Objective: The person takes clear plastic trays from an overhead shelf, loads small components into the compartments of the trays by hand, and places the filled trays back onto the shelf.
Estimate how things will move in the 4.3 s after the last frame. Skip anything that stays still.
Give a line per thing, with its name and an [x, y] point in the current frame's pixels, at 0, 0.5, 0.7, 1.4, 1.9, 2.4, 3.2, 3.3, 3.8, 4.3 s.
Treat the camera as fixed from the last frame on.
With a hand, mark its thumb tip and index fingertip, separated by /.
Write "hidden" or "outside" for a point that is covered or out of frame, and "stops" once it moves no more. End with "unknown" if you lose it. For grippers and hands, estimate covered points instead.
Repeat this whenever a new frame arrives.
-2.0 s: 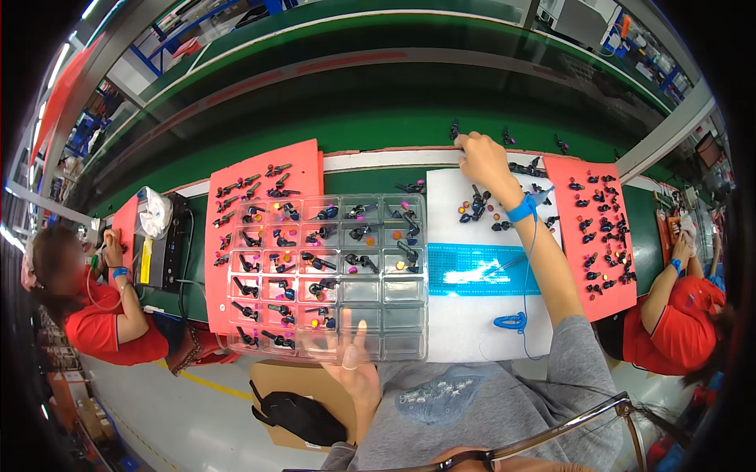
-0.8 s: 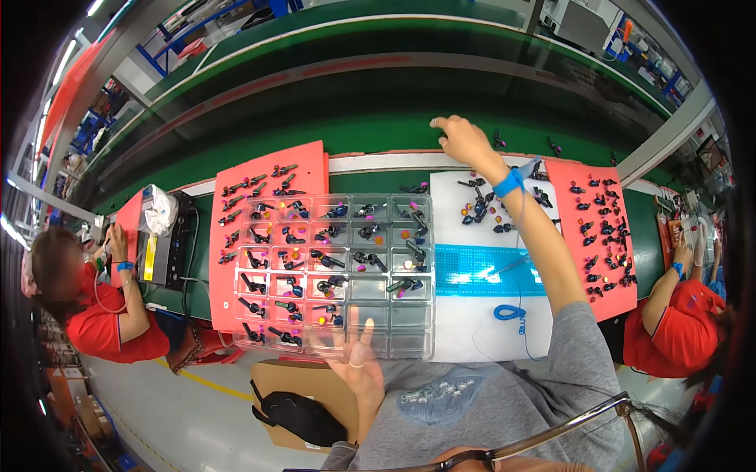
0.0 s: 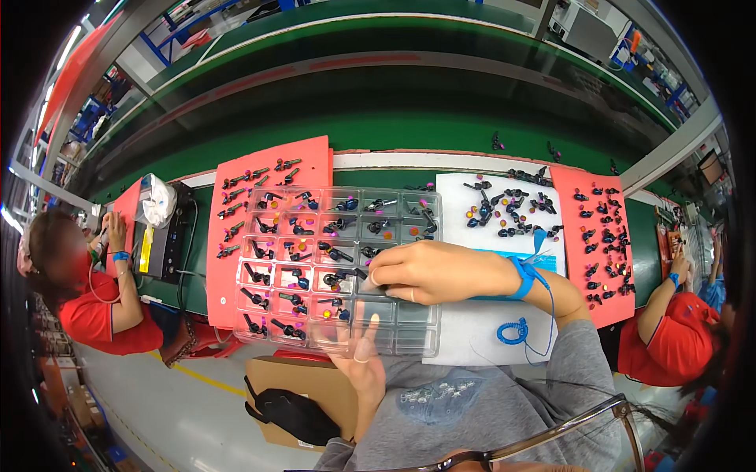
clear compartment tray full of earbuds: [339, 269] [335, 269] [333, 269] [334, 269] [336, 270] [343, 266] [344, 268] [346, 265] [349, 265] [362, 260]
black earbud: [369, 278] [369, 285] [362, 284] [365, 285] [366, 287] [379, 283] [379, 285] [384, 283] [392, 279] hidden
black earbud: hidden hidden hidden [420, 278] [410, 318] [428, 308] [425, 309] [430, 307] [439, 300] hidden
black earbud: [497, 143] [497, 143] [497, 143] [497, 143] [497, 143] [497, 143] [497, 143] [467, 135] [426, 159] [366, 326]
black earbud: hidden [478, 185] [478, 185] [478, 185] [478, 185] [472, 176] [382, 313] [386, 312] [394, 307] hidden
left hand: [366, 339]/[309, 316] [362, 338]/[307, 317] [356, 339]/[304, 319] [349, 335]/[305, 320] [327, 347]/[303, 321] [342, 342]/[311, 313] [349, 342]/[316, 313] [354, 343]/[319, 312] [379, 345]/[334, 304] [396, 344]/[349, 303]
right hand: [396, 292]/[382, 287] [415, 293]/[409, 282] [415, 270]/[411, 259] [425, 284]/[418, 268] [441, 304]/[433, 288] [471, 178]/[474, 175] [434, 199]/[437, 182] [456, 147]/[456, 133] [421, 174]/[420, 166] [407, 317]/[390, 306]

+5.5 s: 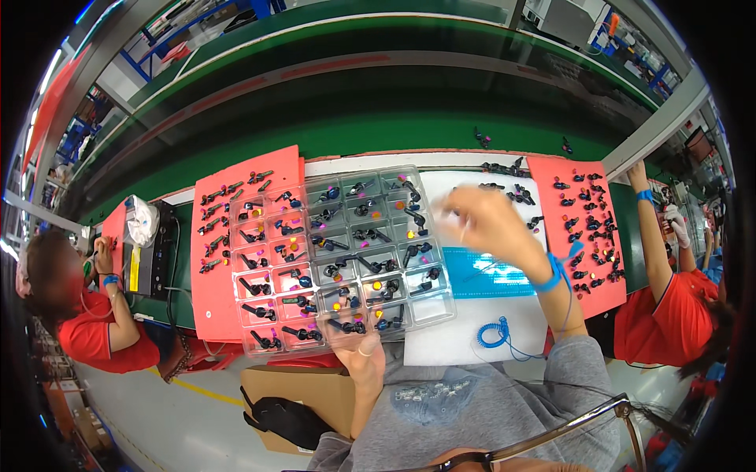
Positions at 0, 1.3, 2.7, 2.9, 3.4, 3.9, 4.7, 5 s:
clear compartment tray full of earbuds: [339, 260] [340, 253] [644, 251] [655, 254] [653, 250] hidden outside hidden
left hand: [378, 338]/[320, 304] [365, 330]/[317, 295] unknown
right hand: [439, 240]/[436, 219] [455, 324]/[436, 296] [655, 341]/[659, 331] [662, 352]/[667, 341] [660, 338]/[670, 333] unknown

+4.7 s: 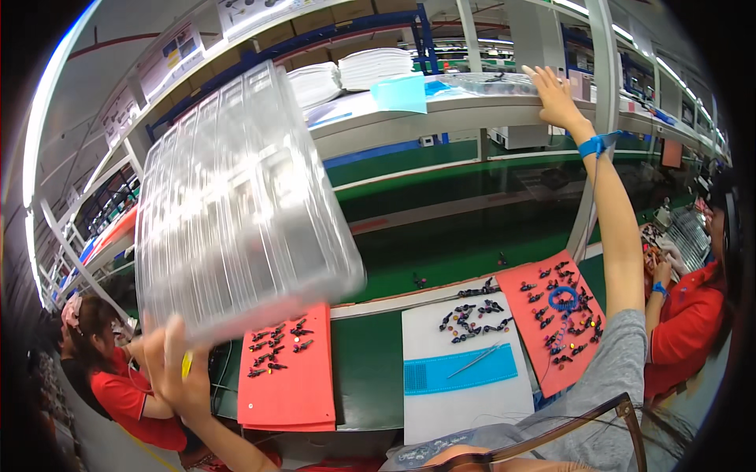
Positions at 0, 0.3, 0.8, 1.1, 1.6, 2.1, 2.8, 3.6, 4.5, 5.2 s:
clear compartment tray full of earbuds: [502, 85] [489, 83] [511, 92] [552, 132] [574, 221] [417, 258] [403, 211] stops
stack of empty clear trays: [236, 206] [289, 307] [276, 336] [278, 327] [291, 334] [282, 336] [285, 330] [288, 333] [300, 321] [528, 111]
left hand: [210, 334]/[178, 313] [251, 415]/[232, 399] [261, 434]/[243, 422] [261, 421]/[248, 412] [270, 427]/[258, 418] [272, 426]/[263, 419] [275, 416]/[281, 411] [281, 420]/[282, 416] [298, 423]/[285, 409] [451, 193]/[494, 154]
right hand: [552, 105]/[531, 70] [547, 97]/[532, 76] [570, 105]/[557, 87] [633, 168]/[629, 147] [661, 276]/[665, 264] [490, 288]/[477, 284] [414, 230]/[408, 226] [412, 236]/[417, 229] [413, 261]/[411, 248] [610, 218]/[635, 190]

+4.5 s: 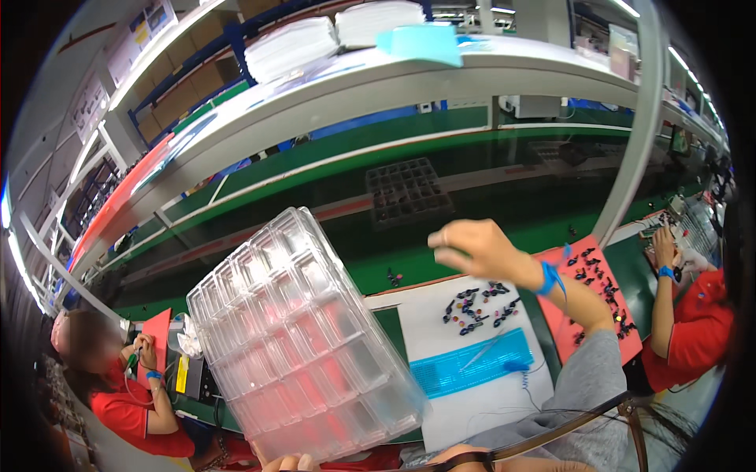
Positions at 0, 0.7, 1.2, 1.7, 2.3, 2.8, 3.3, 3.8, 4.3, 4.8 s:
stack of empty clear trays: [301, 342] [662, 121] [578, 47] [552, 45] [555, 45] [623, 79] hidden hidden hidden hidden
single clear compartment tray: hidden hidden hidden [547, 35] outside [332, 219] [241, 404] [341, 387] [423, 387] [416, 391]
black earbud: hidden hidden hidden hidden hidden hidden hidden [356, 272] [404, 303] [397, 314]
left hand: [313, 455]/[298, 444] [534, 204]/[619, 167] [535, 55]/[546, 20] [531, 75]/[538, 47] [549, 82]/[534, 44] [355, 426]/[270, 344] outside [284, 452]/[288, 436] [339, 425]/[349, 412] [333, 436]/[345, 424]
right hand: [434, 260]/[432, 244] [678, 245]/[714, 231] [613, 77]/[608, 41] [534, 37]/[534, 33] outside [467, 366]/[449, 382] [363, 292]/[348, 288] [362, 282]/[356, 271] [426, 300]/[411, 302] [443, 270]/[437, 262]

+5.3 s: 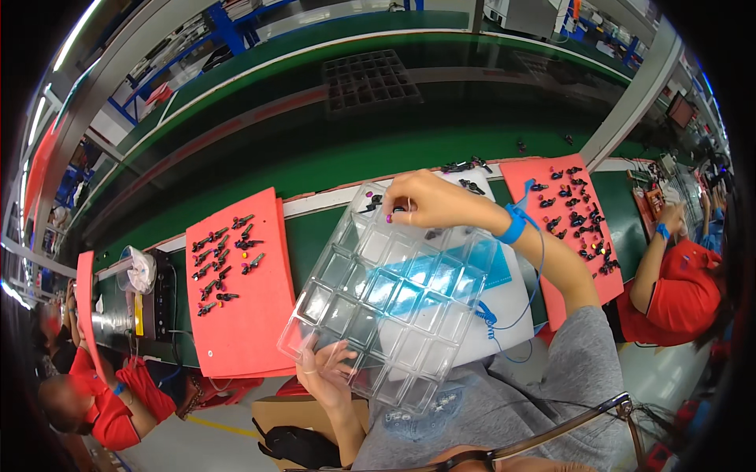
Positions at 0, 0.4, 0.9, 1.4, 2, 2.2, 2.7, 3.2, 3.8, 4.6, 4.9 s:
single clear compartment tray: [390, 295] [400, 283] [405, 286] [406, 287] [401, 289] [405, 287] [407, 288] [403, 288] [399, 288] [394, 288] [389, 287]
black earbud: [372, 202] [378, 192] [382, 196] [379, 195] [374, 201] [380, 199] [378, 200] [372, 200] [364, 200] [355, 201] [349, 201]
black earbud: [398, 211] [402, 195] [405, 200] [403, 198] [395, 203] [403, 202] [401, 203] [395, 201] [387, 201] [378, 202] [371, 201]
black earbud: hidden hidden [458, 157] [423, 213] [414, 216] [422, 215] [420, 215] [415, 212] [408, 212] [399, 211] [392, 210]
black earbud: hidden hidden hidden hidden [471, 159] [466, 170] [454, 195] [451, 206] [448, 201] [423, 218] [417, 214]
left hand: [298, 350]/[312, 332] [310, 345]/[319, 325] [316, 347]/[326, 327] [315, 345]/[326, 327] [316, 349]/[327, 330] stops
right hand: [394, 217]/[393, 212] [471, 149]/[466, 143] [466, 163]/[458, 154] [455, 166]/[445, 150] [478, 165]/[472, 153] [478, 166]/[469, 161] [461, 190]/[454, 190] [457, 218]/[442, 218] [441, 217]/[437, 208] [435, 221]/[434, 206] [438, 225]/[435, 216]

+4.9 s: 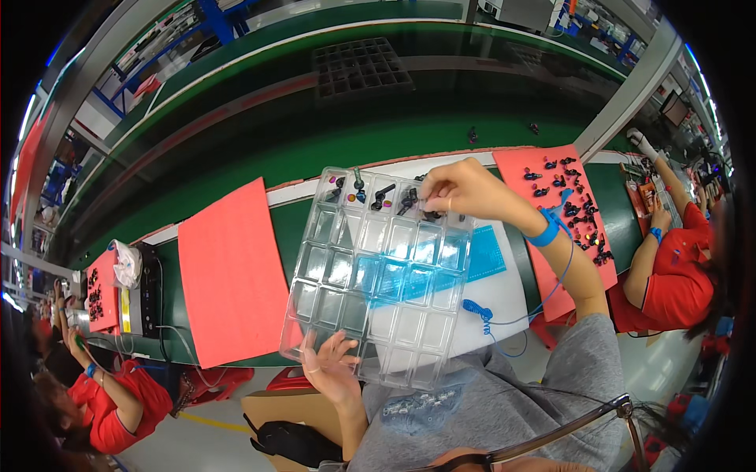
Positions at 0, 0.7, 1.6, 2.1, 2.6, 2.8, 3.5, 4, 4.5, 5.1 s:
single clear compartment tray: [378, 277] [336, 298] [348, 290] [342, 290] [344, 287] [344, 287] [341, 285] [351, 282] [341, 285] [353, 283]
black earbud: [337, 188] [282, 221] [294, 210] [286, 214] [288, 211] [288, 210] [283, 212] [294, 203] [280, 212] [298, 203]
black earbud: [359, 188] [303, 221] [318, 207] [308, 211] [309, 208] [310, 206] [304, 208] [316, 200] [301, 207] [320, 200]
black earbud: [382, 197] [326, 226] [340, 214] [330, 218] [332, 213] [332, 211] [327, 212] [339, 203] [325, 210] [342, 203]
black earbud: [408, 202] [352, 228] [369, 216] [360, 217] [363, 212] [362, 211] [356, 210] [370, 202] [354, 208] [374, 198]
black earbud: hidden [406, 195] [394, 217] [400, 218] [404, 213] [403, 212] [397, 210] [396, 209] [394, 207] [415, 201]
black earbud: hidden hidden hidden [430, 175] [428, 173] [411, 211] [399, 246] [398, 245] [397, 244] hidden
black earbud: hidden hidden hidden hidden hidden hidden [427, 192] [378, 209] [373, 246] hidden
left hand: [303, 349]/[310, 327] [269, 379]/[276, 355] [276, 370]/[286, 345] [277, 370]/[282, 346] [276, 368]/[285, 344] [277, 367]/[284, 343] [278, 368]/[284, 344] [282, 366]/[291, 340] [281, 369]/[285, 344] [288, 365]/[293, 340]
right hand: [429, 212]/[426, 203] [416, 192]/[404, 190] [403, 213]/[391, 208] [435, 178]/[424, 174] [434, 180]/[429, 169] [424, 208]/[415, 199] [438, 194]/[424, 188] [402, 242]/[390, 242] [439, 201]/[430, 193] [367, 242]/[360, 237]

